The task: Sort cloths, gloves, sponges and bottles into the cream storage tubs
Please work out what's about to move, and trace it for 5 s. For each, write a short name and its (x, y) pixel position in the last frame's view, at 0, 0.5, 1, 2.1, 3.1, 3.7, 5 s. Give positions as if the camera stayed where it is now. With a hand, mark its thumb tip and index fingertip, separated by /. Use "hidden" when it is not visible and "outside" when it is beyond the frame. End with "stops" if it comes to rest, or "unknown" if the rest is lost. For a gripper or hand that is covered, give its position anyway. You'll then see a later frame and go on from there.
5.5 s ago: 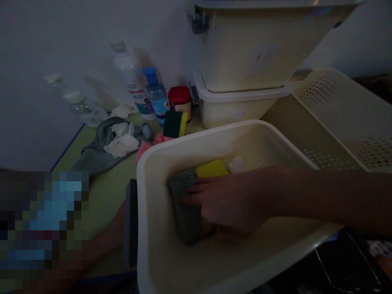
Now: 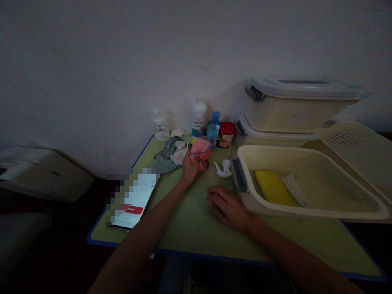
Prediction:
blue dish soap bottle: (213, 130) (213, 130) (213, 130) (214, 129) (206, 181) (214, 197) (210, 188)
pink cloth with grey trim: (200, 152) (195, 154) (218, 162) stops
small yellow sponge with dark green pad: (195, 140) (198, 143) (202, 146) stops
left hand: (197, 154)/(198, 151) (186, 145)/(192, 151) (198, 156)/(193, 151) (219, 130)/(211, 119) (213, 160)/(204, 155) (208, 162)/(215, 169) (199, 160)/(205, 162)
right hand: (214, 202)/(207, 202) (214, 202)/(207, 203) (214, 202)/(206, 203) (210, 207)/(205, 207) (208, 183)/(198, 182) (211, 196)/(206, 190) (218, 190)/(206, 198)

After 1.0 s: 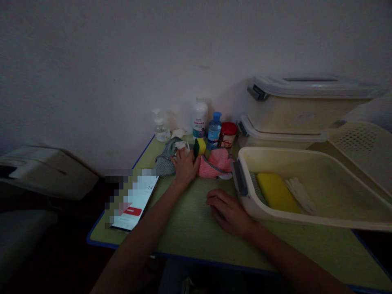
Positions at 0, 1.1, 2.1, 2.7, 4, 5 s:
blue dish soap bottle: (214, 131) (215, 129) (205, 184) (213, 201) (209, 191) (201, 188)
left hand: (199, 157)/(194, 152) (220, 130)/(212, 119) (212, 163)/(204, 157) (207, 164)/(215, 171) (198, 162)/(205, 163) (180, 152)/(188, 157)
right hand: (213, 206)/(205, 207) (210, 210)/(205, 210) (207, 186)/(197, 185) (209, 200)/(206, 193) (218, 194)/(205, 201) (208, 208)/(204, 186)

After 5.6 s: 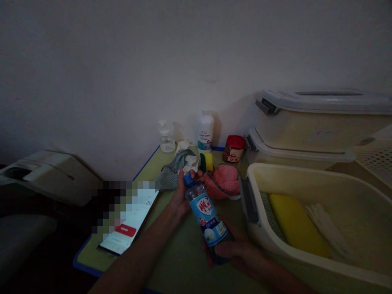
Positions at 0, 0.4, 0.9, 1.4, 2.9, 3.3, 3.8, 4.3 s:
blue dish soap bottle: (206, 217) (208, 222) (201, 218) (204, 218) (210, 221) (206, 231) (216, 230) (370, 209)
left hand: (185, 163)/(190, 177) (191, 178)/(201, 183) (192, 184)/(197, 184) (192, 184)/(199, 182) (197, 174)/(203, 184) (190, 178)/(190, 180) (147, 146)/(182, 156) (278, 201)/(280, 184)
right hand: (217, 253)/(202, 220) (220, 254)/(201, 221) (204, 251)/(202, 215) (210, 247)/(210, 210) (210, 251)/(213, 210) (222, 238)/(201, 237) (229, 287)/(238, 230) outside

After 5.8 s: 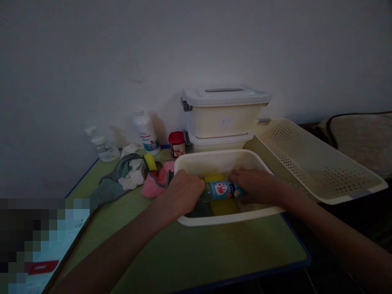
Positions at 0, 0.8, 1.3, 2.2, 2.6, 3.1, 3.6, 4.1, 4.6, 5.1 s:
blue dish soap bottle: (219, 190) (220, 186) (218, 185) (219, 180) (218, 180) (222, 180) stops
left hand: (196, 193)/(194, 195) (195, 187)/(196, 193) (197, 189)/(196, 196) (197, 191)/(195, 193) (201, 189)/(198, 189) (208, 186)/(207, 184) (188, 110)/(184, 100) (191, 94)/(190, 99) unknown
right hand: (244, 198)/(233, 184) (241, 188)/(231, 175) unknown

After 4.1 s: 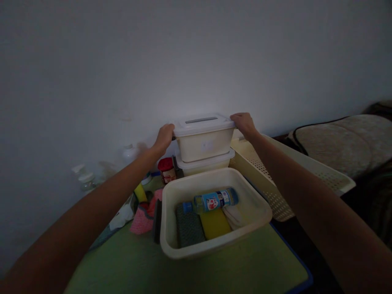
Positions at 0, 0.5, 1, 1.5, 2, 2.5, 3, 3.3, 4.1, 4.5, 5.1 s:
white tub lid with grey handle: (203, 122) (202, 121) (203, 120) (203, 122) (202, 121) (203, 118) (203, 106) (209, 104) (213, 198) (211, 199) (209, 203)
right hand: (232, 117)/(230, 122) (229, 112)/(230, 112) (230, 119)/(234, 110) (229, 119)/(233, 112) (229, 119)/(231, 112) (230, 119)/(229, 112) (233, 105)/(237, 99) (259, 115)/(266, 105) (268, 210)/(280, 201) (258, 209)/(262, 197) (257, 208)/(253, 192)

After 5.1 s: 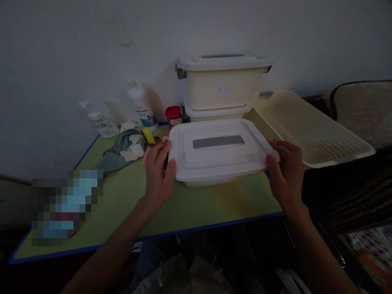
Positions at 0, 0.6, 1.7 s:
left hand: (174, 159)/(174, 140) (209, 142)/(203, 121) (187, 133)/(179, 123)
right hand: (268, 154)/(268, 141) (232, 133)/(230, 112) (245, 125)/(251, 126)

